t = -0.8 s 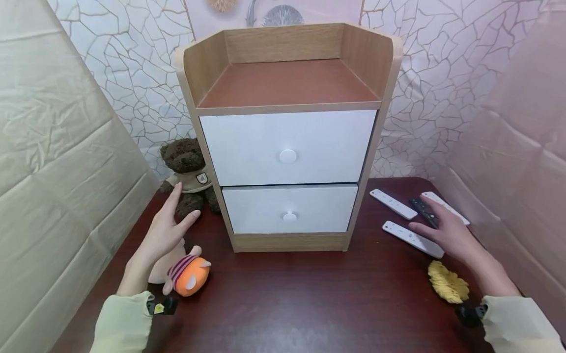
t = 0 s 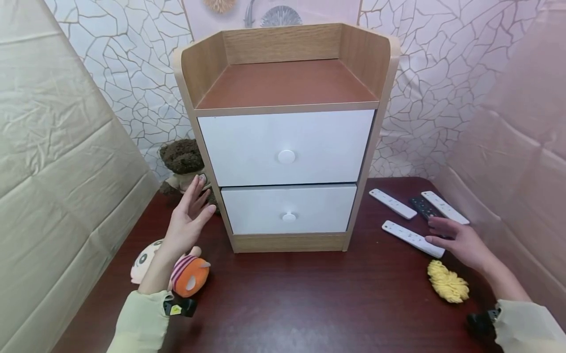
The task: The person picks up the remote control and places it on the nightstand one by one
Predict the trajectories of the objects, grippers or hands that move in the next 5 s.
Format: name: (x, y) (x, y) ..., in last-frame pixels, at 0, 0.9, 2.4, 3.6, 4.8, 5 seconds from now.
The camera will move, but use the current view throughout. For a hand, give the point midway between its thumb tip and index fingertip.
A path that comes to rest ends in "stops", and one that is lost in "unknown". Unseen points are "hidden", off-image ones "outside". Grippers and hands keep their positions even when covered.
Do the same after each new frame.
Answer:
white remote control: (412, 239) (412, 239) (413, 238) (424, 207) (429, 163) (434, 153)
left hand: (214, 190) (221, 190) (226, 192) stops
right hand: (431, 227) (434, 239) (431, 245) (442, 217) (447, 174) (453, 165)

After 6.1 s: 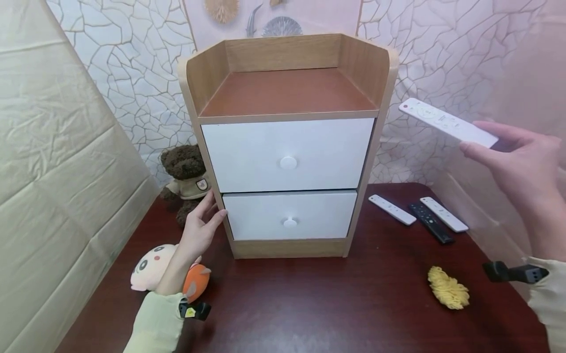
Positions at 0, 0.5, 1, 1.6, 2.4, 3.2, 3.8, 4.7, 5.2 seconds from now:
white remote control: (447, 124) (453, 100) (460, 68) (432, 34) (353, 31) (299, 48) (284, 59) (275, 77) (272, 82)
right hand: (468, 137) (473, 118) (479, 90) (456, 58) (381, 49) (323, 62) (307, 68) (296, 78) (293, 84)

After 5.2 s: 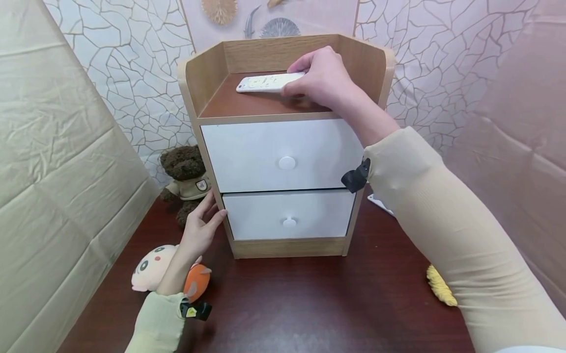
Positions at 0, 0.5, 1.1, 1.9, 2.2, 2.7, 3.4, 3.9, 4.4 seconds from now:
white remote control: (271, 83) (265, 87) (260, 88) (255, 88) stops
right hand: (291, 85) (287, 89) (282, 90) (276, 93) (277, 91) (275, 92) (274, 92) (293, 72) (366, 60)

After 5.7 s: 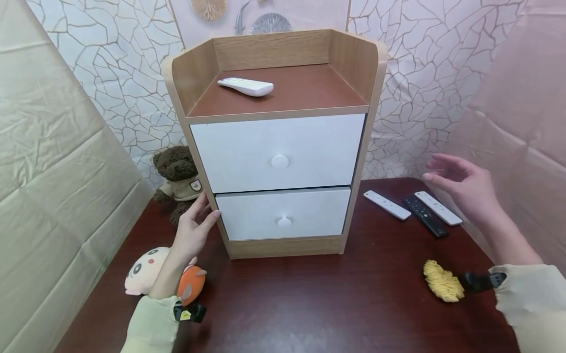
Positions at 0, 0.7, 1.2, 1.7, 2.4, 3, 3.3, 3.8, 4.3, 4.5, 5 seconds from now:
white remote control: (387, 205) (387, 205) (387, 205) (387, 205) (387, 205) (383, 204) (384, 204) (384, 204) (383, 204) (383, 204) (382, 192)
right hand: (432, 167) (415, 193) (407, 194) (405, 196) (400, 203) (398, 207) (398, 207) (397, 208) (396, 211) (396, 210) (393, 197)

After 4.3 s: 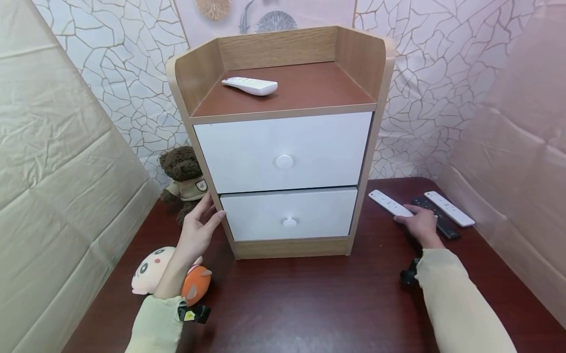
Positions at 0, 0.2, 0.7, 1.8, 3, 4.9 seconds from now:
white remote control: (391, 205) (391, 205) (390, 193) (404, 150) (427, 78) hidden
right hand: (404, 211) (405, 210) (402, 197) (414, 156) (436, 89) unknown

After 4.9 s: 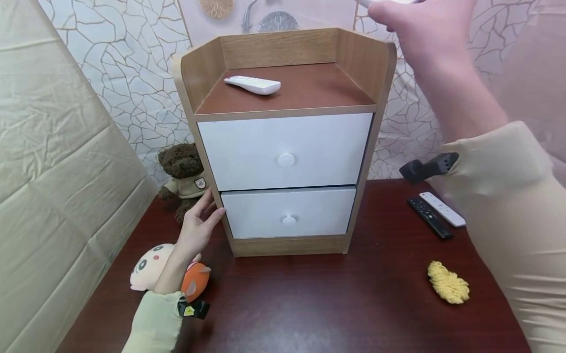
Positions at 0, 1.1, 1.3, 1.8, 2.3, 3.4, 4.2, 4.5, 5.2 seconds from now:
white remote control: hidden (299, 8) (297, 26) (284, 56) (283, 65) (276, 76) stops

